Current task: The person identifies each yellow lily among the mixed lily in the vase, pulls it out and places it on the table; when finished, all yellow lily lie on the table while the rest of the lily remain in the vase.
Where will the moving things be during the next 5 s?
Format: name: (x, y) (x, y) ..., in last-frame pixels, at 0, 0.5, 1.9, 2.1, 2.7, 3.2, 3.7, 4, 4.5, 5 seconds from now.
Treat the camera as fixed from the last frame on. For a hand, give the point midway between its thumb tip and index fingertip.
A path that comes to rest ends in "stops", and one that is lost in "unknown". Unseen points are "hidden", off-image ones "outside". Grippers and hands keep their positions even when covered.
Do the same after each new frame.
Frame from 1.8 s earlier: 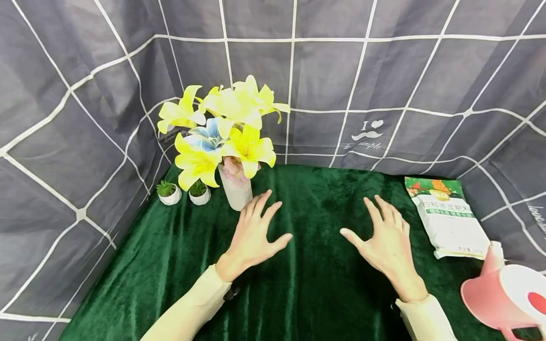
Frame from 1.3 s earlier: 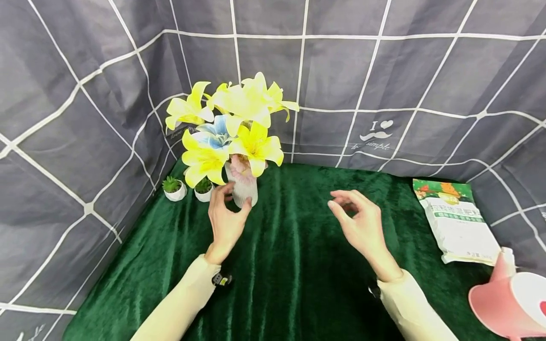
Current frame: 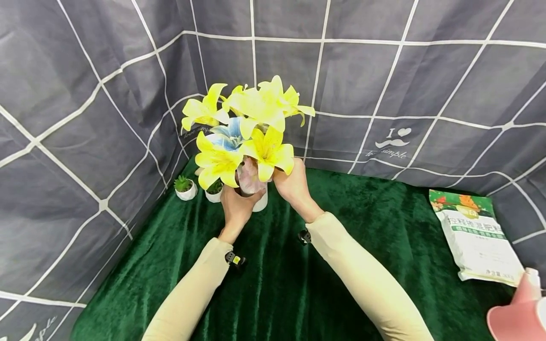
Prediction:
yellow lily: (268, 152) (270, 150) (281, 152) (287, 150) (305, 145) (329, 144) (384, 143) (427, 144) (438, 162) (416, 184)
right hand: (272, 165) (271, 164) (277, 158) (278, 152) (286, 150) (307, 147) (354, 145) (391, 157) (425, 180) (414, 199)

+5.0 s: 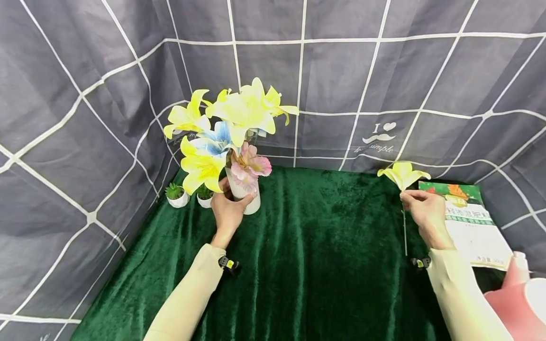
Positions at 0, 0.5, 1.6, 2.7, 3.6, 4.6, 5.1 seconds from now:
yellow lily: (403, 177) (400, 182) (396, 183) (390, 182) stops
right hand: (403, 192) (399, 198) (400, 199) (385, 181) (277, 145) (256, 142) (259, 141)

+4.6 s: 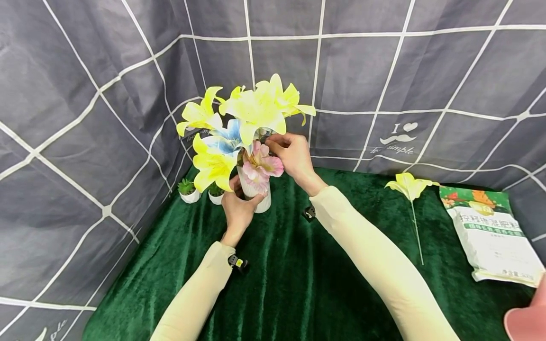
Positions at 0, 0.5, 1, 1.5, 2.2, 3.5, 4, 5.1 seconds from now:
yellow lily: (288, 99) (290, 96) (294, 92) (302, 91) (322, 85) (349, 62) (367, 58) (473, 93)
right hand: (269, 141) (272, 139) (275, 134) (279, 131) (290, 124) (306, 104) (316, 100) (425, 146)

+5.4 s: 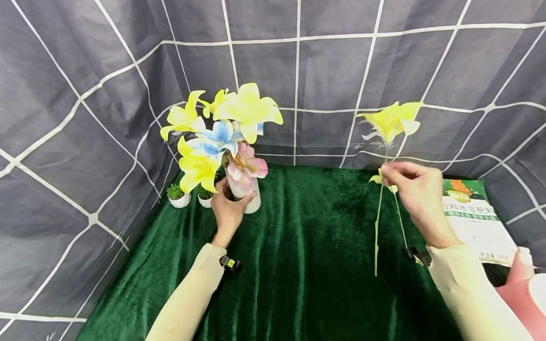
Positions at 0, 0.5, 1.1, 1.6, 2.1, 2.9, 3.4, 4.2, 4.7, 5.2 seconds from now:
yellow lily: (391, 123) (357, 161) (357, 175) stops
yellow lily: (248, 109) (248, 109) (248, 109) (248, 109) (248, 109) (248, 109) (248, 109) (248, 108) (258, 104) (271, 95)
right hand: (384, 167) (366, 193) (367, 204) (367, 206) (366, 187) (275, 145) (252, 145) (252, 146) (254, 145) (258, 139)

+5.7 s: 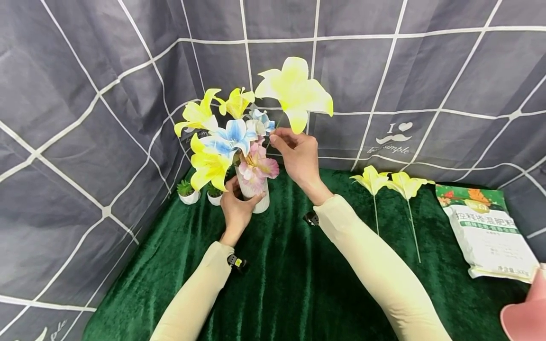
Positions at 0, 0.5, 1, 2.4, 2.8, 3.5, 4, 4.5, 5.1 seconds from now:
yellow lily: (294, 92) (310, 87) (362, 89) (380, 120) (347, 154) (344, 170) stops
right hand: (273, 135) (280, 131) (309, 128) (370, 173) (352, 195) (352, 205) (351, 209) (352, 202) (327, 184)

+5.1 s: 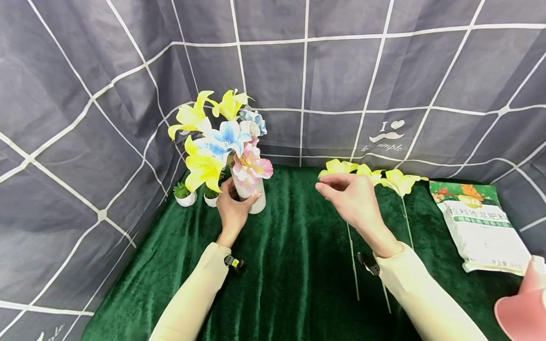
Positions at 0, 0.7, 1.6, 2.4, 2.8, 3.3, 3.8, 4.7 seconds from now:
yellow lily: (204, 168) (204, 168) (206, 166) (209, 163) (219, 160) (249, 158) (301, 143) (357, 140)
right hand: (321, 182) (253, 135) (235, 169) (233, 166) (239, 161) (254, 157) (314, 146) (340, 170)

